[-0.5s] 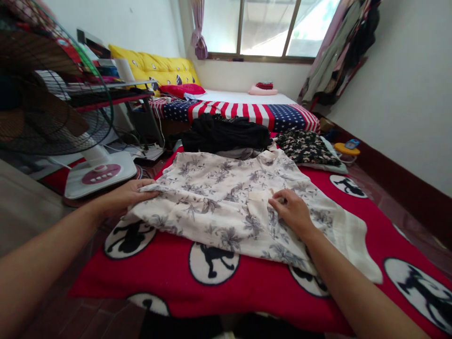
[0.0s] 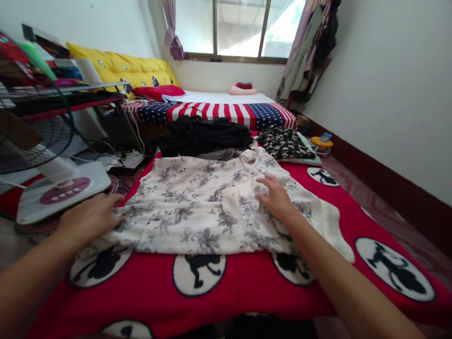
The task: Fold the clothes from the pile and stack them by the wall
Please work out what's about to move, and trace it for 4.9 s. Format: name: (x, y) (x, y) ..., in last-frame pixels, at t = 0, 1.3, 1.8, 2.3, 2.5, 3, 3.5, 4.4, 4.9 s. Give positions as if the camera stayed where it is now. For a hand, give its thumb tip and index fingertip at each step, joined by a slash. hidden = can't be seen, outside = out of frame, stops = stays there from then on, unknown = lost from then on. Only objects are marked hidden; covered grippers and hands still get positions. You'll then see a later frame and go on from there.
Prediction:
white floral shirt: (219, 205) (222, 197) (225, 198) (228, 199) (227, 199) (225, 201) (224, 228) (212, 218) (206, 227)
left hand: (125, 212)/(123, 200) (255, 229)/(256, 203) (215, 234)/(219, 209) (135, 201)/(139, 200) (148, 207)/(150, 200) (129, 240)/(162, 221) (158, 264)/(177, 240) (223, 201)/(224, 188) (201, 190)/(210, 180)
right hand: (259, 191)/(255, 180) (266, 221)/(263, 201) (244, 249)/(240, 241) (245, 248)/(241, 247) (247, 252)/(241, 249) (293, 246)/(270, 230) (305, 275)/(284, 251) (251, 158)/(250, 156) (261, 210)/(255, 203)

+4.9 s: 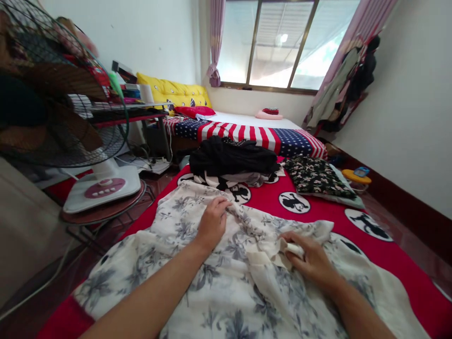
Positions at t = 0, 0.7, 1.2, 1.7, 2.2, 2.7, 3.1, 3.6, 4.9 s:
white floral shirt: (230, 268) (233, 271) (240, 297) (242, 300) (238, 286) (243, 242) (239, 244) (239, 244) (245, 238)
left hand: (223, 215)/(233, 206) (199, 194)/(201, 192) (172, 192)/(171, 191) (176, 232)/(172, 227) (195, 225)/(188, 223) (227, 207)/(229, 192) (236, 234)/(237, 215) (213, 242)/(215, 217) (128, 284)/(137, 280)
right hand: (288, 254)/(281, 243) (283, 247)/(283, 251) (322, 237)/(318, 233) (350, 255)/(342, 251) (330, 256)/(329, 254) (298, 210)/(296, 197) (299, 223)/(298, 211) (269, 250)/(265, 230) (150, 250)/(149, 223)

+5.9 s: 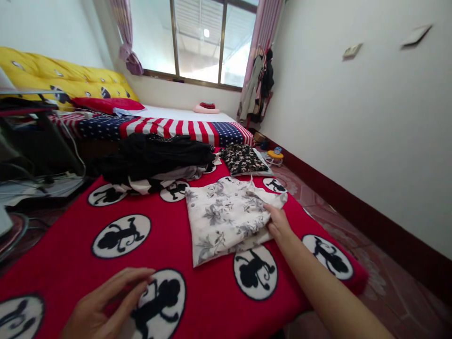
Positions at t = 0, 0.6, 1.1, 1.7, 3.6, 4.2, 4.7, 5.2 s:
white floral shirt: (227, 217) (231, 215) (228, 213) (238, 219) (267, 204) (250, 172) (242, 156) (242, 156)
right hand: (261, 202)/(265, 198) (285, 209)/(290, 200) (284, 221)/(276, 219) (274, 204)/(270, 204) (262, 182)/(261, 181) unknown

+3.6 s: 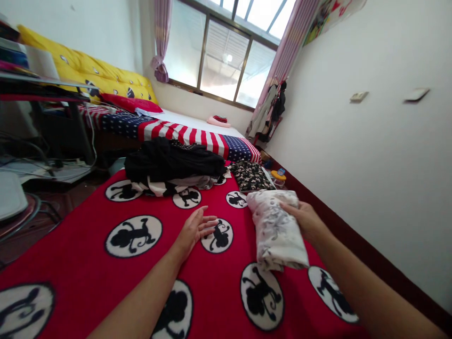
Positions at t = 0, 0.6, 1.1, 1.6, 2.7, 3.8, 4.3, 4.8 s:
white floral shirt: (277, 226) (261, 191) (253, 174) stops
black top with polka-dot sleeves: (177, 155) (177, 155) (177, 155) (177, 155) (189, 163) (182, 223) (187, 232) (186, 240)
left hand: (203, 209)/(207, 207) (211, 213)/(210, 211) (211, 213)/(211, 211) (216, 218)/(216, 218) (182, 180)/(191, 174) (77, 202)/(96, 192) (231, 298)/(239, 282) (149, 259)/(151, 256)

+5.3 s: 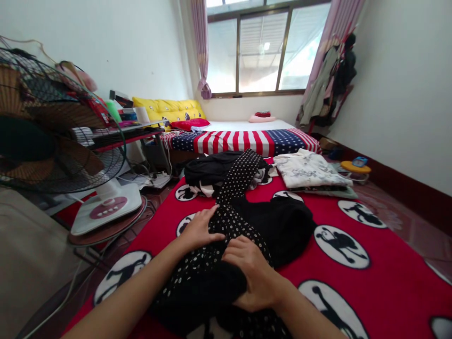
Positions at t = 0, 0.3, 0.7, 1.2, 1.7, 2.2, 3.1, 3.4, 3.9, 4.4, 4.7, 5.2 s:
black top with polka-dot sleeves: (233, 245) (230, 246) (216, 264) (232, 246) (244, 233) (240, 232) (244, 247) (240, 246) (237, 204) (238, 205) (233, 194) (235, 188)
left hand: (221, 233)/(219, 208) (196, 221)/(192, 226) (219, 248)/(221, 249) (174, 221)/(174, 216) (148, 225)/(147, 220) (206, 250)/(211, 233) (198, 242)/(203, 241) (184, 185)/(181, 187) (220, 256)/(227, 242) (208, 253)/(212, 261) (214, 249)/(216, 226) (193, 201)/(197, 198)
right hand: (227, 295)/(228, 277) (263, 240)/(262, 234) (221, 282)/(213, 234) unknown

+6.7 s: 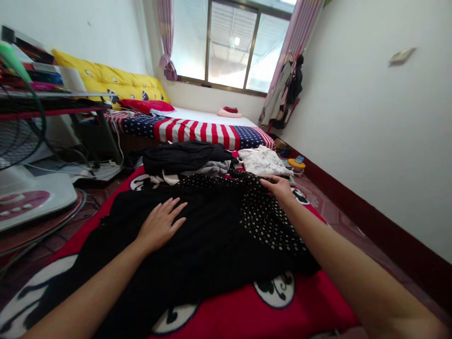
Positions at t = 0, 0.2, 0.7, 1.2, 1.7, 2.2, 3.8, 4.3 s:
black top with polka-dot sleeves: (198, 245) (197, 252) (194, 255) (200, 245) (198, 246) (198, 236) stops
left hand: (184, 219)/(186, 204) (183, 219)/(183, 206) (183, 219)/(182, 207) (186, 203)/(182, 191) (149, 200)/(139, 190) (142, 183)/(140, 180) unknown
right hand: (259, 181)/(262, 178) (316, 186)/(317, 184) (295, 219)/(296, 216) (250, 178)/(248, 168) (241, 196)/(244, 188) (241, 194)/(241, 187) (241, 198)/(240, 195) (242, 197)/(241, 194)

